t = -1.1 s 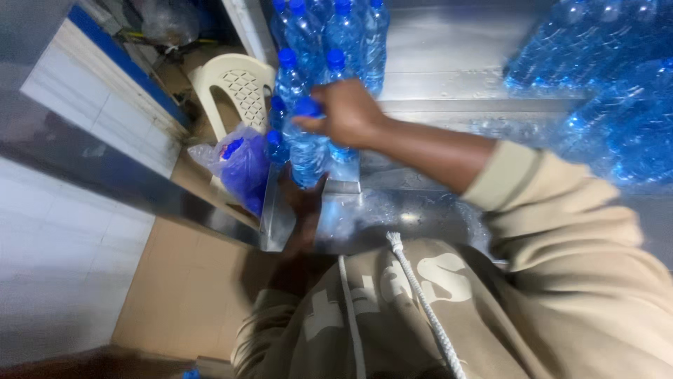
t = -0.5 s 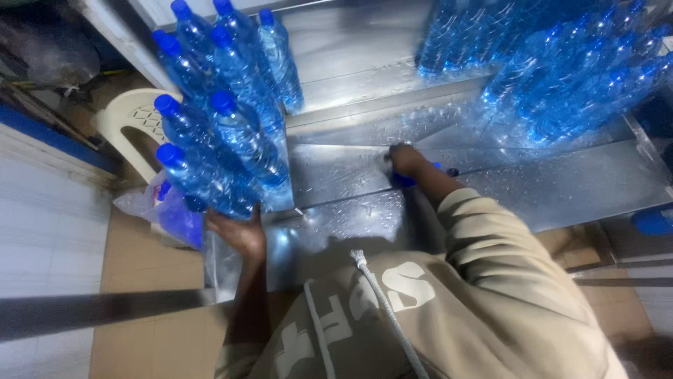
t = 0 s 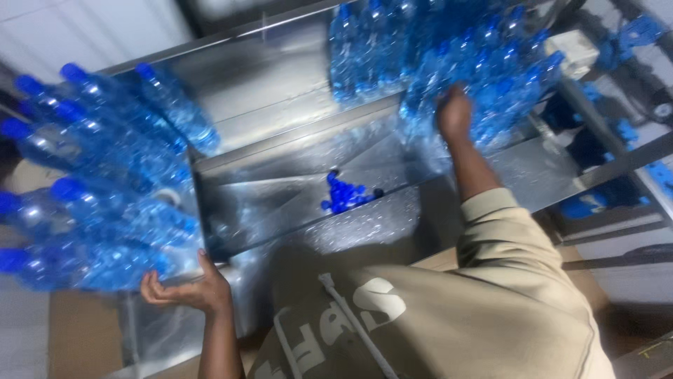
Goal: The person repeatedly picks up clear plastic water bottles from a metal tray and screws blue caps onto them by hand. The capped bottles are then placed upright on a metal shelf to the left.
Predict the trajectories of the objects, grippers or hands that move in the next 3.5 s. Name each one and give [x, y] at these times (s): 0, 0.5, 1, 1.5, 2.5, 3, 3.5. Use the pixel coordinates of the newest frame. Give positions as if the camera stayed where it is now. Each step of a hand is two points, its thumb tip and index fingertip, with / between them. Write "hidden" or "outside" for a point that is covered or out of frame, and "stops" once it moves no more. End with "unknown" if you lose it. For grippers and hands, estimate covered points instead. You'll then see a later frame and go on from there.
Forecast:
clear plastic water bottle: hidden [480, 123] [359, 182] [295, 208] [263, 238] [169, 245] [157, 250]
blue bottle cap: hidden hidden [391, 133] [321, 143] [307, 172] [143, 207] [107, 227]
left hand: [198, 255]/[156, 276] [305, 199]/[269, 193] [297, 199]/[308, 194] [254, 248]/[254, 247] [245, 289]/[219, 277] [229, 246]/[174, 259] [213, 251]/[151, 270]
right hand: [443, 100]/[443, 90] [472, 99]/[482, 95] [403, 129]/[388, 128] [331, 154]/[321, 145] [296, 173]/[309, 191] [138, 240]/[169, 218] [316, 208]/[323, 206]

